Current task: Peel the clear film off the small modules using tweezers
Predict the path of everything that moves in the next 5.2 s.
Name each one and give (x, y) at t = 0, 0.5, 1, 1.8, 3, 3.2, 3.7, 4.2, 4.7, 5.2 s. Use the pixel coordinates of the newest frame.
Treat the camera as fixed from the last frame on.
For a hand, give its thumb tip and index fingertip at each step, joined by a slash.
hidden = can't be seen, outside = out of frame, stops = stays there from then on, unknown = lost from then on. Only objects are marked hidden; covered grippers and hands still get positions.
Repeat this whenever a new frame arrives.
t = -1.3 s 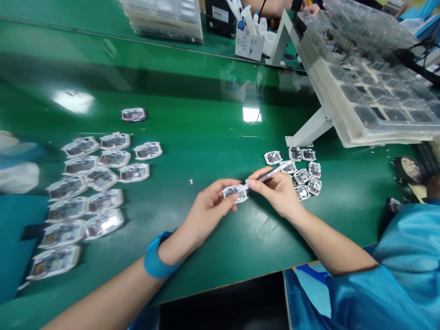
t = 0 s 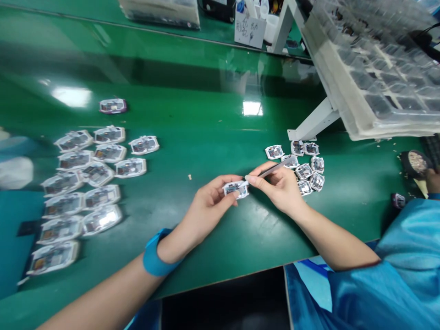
metal tweezers: (265, 172) (266, 177) (267, 176) (265, 173) (268, 172) (266, 175) (263, 183) (270, 189) (265, 179) (266, 178)
left hand: (244, 191)/(242, 181) (239, 183)/(238, 182) (232, 184)/(241, 181) (240, 191)/(245, 183) (231, 182)/(239, 180) (231, 182)/(238, 182) (234, 181)/(236, 186) (236, 183)/(238, 188) stops
right hand: (246, 178)/(250, 178) (242, 182)/(246, 181) (244, 182)/(247, 180) (245, 179)/(248, 179) (246, 178)/(250, 174) (245, 179)/(247, 176) (242, 189)/(245, 188) (244, 192)/(244, 193) (244, 188)/(245, 186) (244, 186)/(246, 185)

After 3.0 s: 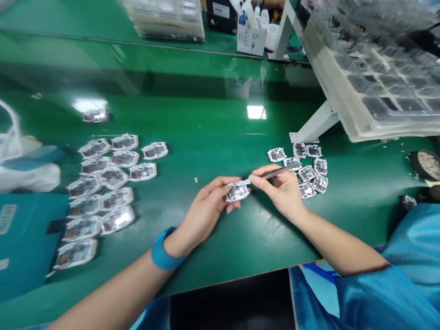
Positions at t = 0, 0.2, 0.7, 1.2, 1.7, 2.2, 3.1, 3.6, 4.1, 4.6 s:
metal tweezers: (269, 174) (267, 176) (265, 184) (271, 190) (267, 181) (267, 180) (267, 183) (265, 217) (263, 225) (283, 207)
small white module: (238, 192) (239, 193) (237, 196) (237, 197) (238, 197) (238, 197) (234, 194) (226, 176) (224, 123) (217, 123)
left hand: (235, 184)/(242, 182) (235, 184)/(241, 184) (238, 183)/(240, 188) (239, 185)/(242, 189) (242, 186)/(243, 191) (242, 186)/(241, 192) (239, 186)/(242, 186) (245, 182)/(237, 170) (241, 125)/(232, 114) (276, 162)/(274, 151)
right hand: (249, 180)/(252, 176) (247, 181)/(250, 178) (245, 191)/(247, 189) (247, 193)/(246, 194) (246, 189)/(248, 188) (246, 188)/(249, 187) (245, 189)/(246, 188) (243, 211)/(240, 213) (249, 209)/(237, 213) (258, 200)/(254, 200)

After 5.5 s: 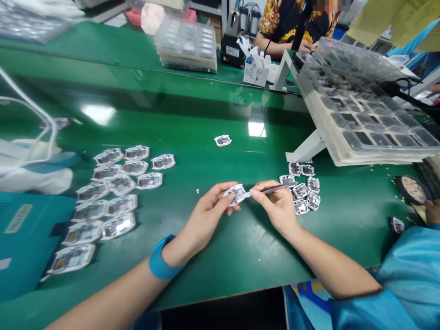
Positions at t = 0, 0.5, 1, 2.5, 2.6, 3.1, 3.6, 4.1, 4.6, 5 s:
small white module: (236, 194) (238, 200) (240, 203) (240, 202) (240, 202) (240, 202) (239, 202) (240, 203) (241, 204) (243, 205)
left hand: (239, 193)/(239, 186) (246, 198)/(244, 191) (241, 197)/(246, 194) (249, 206)/(244, 195) (249, 206)/(245, 195) (248, 207)/(244, 195) (244, 198)/(244, 194) (238, 196)/(244, 194) (240, 199)/(246, 196) (243, 202)/(247, 197)

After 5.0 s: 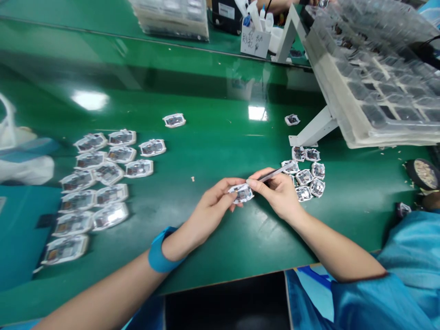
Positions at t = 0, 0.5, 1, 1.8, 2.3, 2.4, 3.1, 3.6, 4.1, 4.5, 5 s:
metal tweezers: (270, 175) (270, 178) (271, 180) (270, 178) (275, 197) (276, 201) (273, 197) (273, 201) (270, 182) (267, 180) (265, 184)
right hand: (246, 182)/(250, 181) (249, 184)/(252, 183) (249, 186)/(251, 186) (248, 182)/(251, 180) (247, 198)/(246, 198) (246, 200)/(245, 200) (248, 193)/(245, 195) (245, 200)/(244, 201) (248, 187)/(249, 186) (247, 187)/(249, 185) (246, 188)/(247, 189)

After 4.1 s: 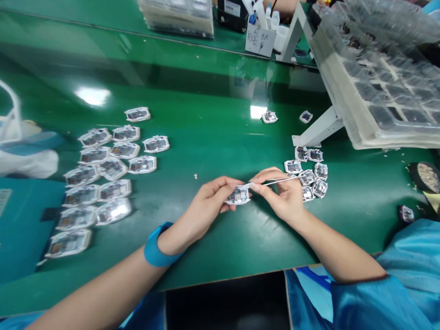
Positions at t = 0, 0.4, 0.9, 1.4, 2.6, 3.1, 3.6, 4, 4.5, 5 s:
metal tweezers: (274, 182) (271, 179) (269, 183) (272, 179) (268, 186) (270, 178) (271, 176) (271, 176) (276, 177) (250, 196)
small white module: (238, 194) (238, 194) (237, 194) (237, 193) (235, 191) (238, 188) (238, 188) (238, 187) (233, 183) (212, 150)
left hand: (241, 182)/(244, 188) (244, 184)/(244, 189) (245, 183)/(243, 188) (245, 183)/(244, 188) (242, 186)/(243, 186) (251, 201)/(244, 183) (250, 199)/(243, 184) (252, 198)/(244, 183) (253, 195)/(243, 179) unknown
right hand: (252, 185)/(253, 184) (251, 185)/(252, 183) (249, 187)/(250, 187) (249, 185)/(251, 185) (247, 188)/(248, 188) (252, 180)/(253, 180) (249, 182)/(250, 183) (250, 181)/(252, 179) (254, 179)/(253, 180) (241, 199)/(238, 198)

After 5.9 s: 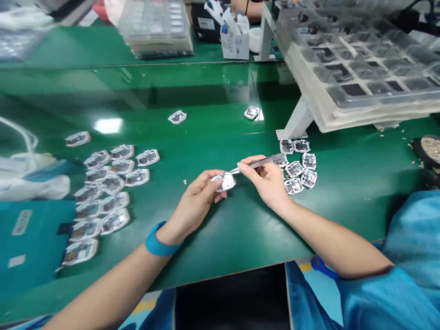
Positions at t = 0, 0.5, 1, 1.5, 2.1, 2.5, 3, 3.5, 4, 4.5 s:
metal tweezers: (258, 163) (251, 174) (250, 176) (250, 175) (252, 168) (245, 175) (251, 167) (249, 166) (250, 168) (250, 170)
left hand: (228, 178)/(227, 175) (227, 182)/(228, 178) (224, 182)/(232, 176) (223, 180)/(231, 177) (223, 182)/(232, 178) (222, 178)/(230, 178) (227, 186)/(228, 178) (231, 188)/(230, 180) (231, 188)/(230, 178) (227, 181)/(229, 177)
right hand: (238, 164)/(241, 163) (232, 177)/(233, 175) (229, 182)/(228, 182) (230, 182)/(231, 181) (232, 174)/(236, 174) (231, 180)/(232, 178) (231, 174)/(235, 173) stops

